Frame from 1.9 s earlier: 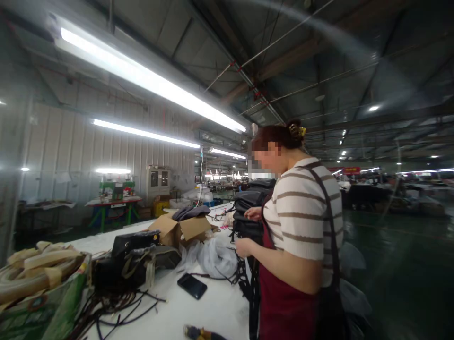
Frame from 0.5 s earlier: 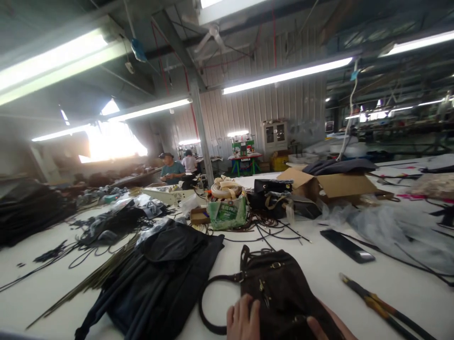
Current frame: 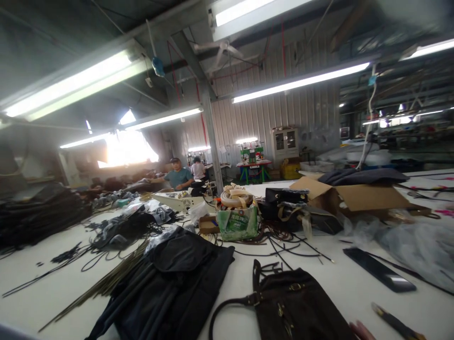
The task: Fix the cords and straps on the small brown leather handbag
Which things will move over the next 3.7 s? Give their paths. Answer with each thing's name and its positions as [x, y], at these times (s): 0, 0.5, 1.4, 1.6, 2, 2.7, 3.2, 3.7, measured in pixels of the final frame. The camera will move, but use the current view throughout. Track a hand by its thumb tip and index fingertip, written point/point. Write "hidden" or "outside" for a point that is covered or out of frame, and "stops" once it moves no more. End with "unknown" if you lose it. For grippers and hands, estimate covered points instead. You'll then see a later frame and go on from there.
small brown leather handbag: [302, 321] [305, 319] [298, 326] [301, 334] outside outside outside outside

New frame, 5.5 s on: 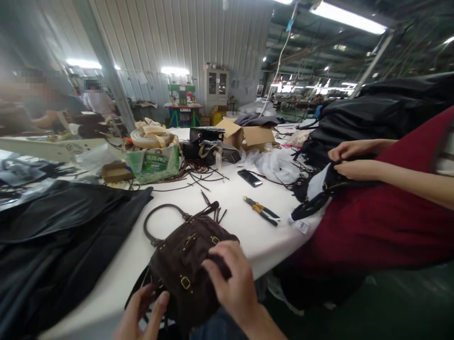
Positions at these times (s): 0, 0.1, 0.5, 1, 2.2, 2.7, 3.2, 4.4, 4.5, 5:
small brown leather handbag: [193, 267] [196, 263] [200, 256] [197, 260] [200, 287] [209, 302] [212, 303] [219, 308] [218, 306] [219, 303]
right hand: [202, 266]/[205, 258] [218, 241]/[223, 227] [230, 258]/[225, 260] [216, 275]/[218, 299] [235, 219]/[245, 234] [244, 222]/[243, 224] [250, 225]/[251, 225] [265, 234]/[265, 229] [266, 233]/[264, 229] [260, 231]/[252, 235]

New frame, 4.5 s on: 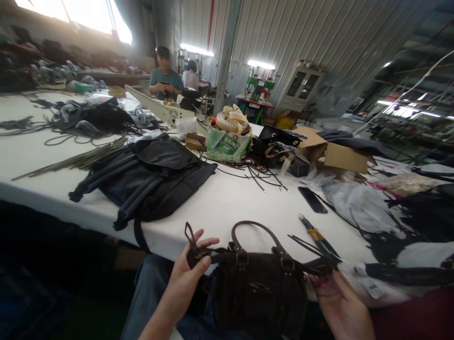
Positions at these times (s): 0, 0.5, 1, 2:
left hand: [207, 253]/[203, 233] [210, 263]/[203, 234] [209, 263]/[200, 241] [220, 275]/[214, 259]
right hand: [328, 265]/[325, 260] [322, 259]/[304, 257] [280, 260]/[275, 254] [288, 279]/[285, 290]

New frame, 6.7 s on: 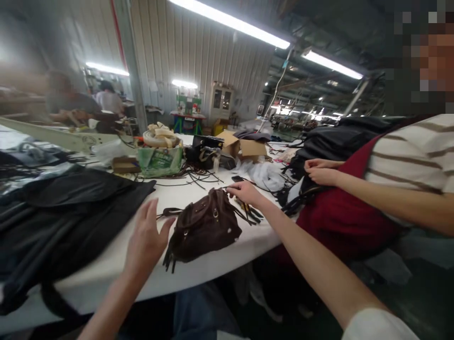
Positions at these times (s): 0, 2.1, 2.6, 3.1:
small brown leather handbag: hidden [181, 220] [184, 229] [206, 223]

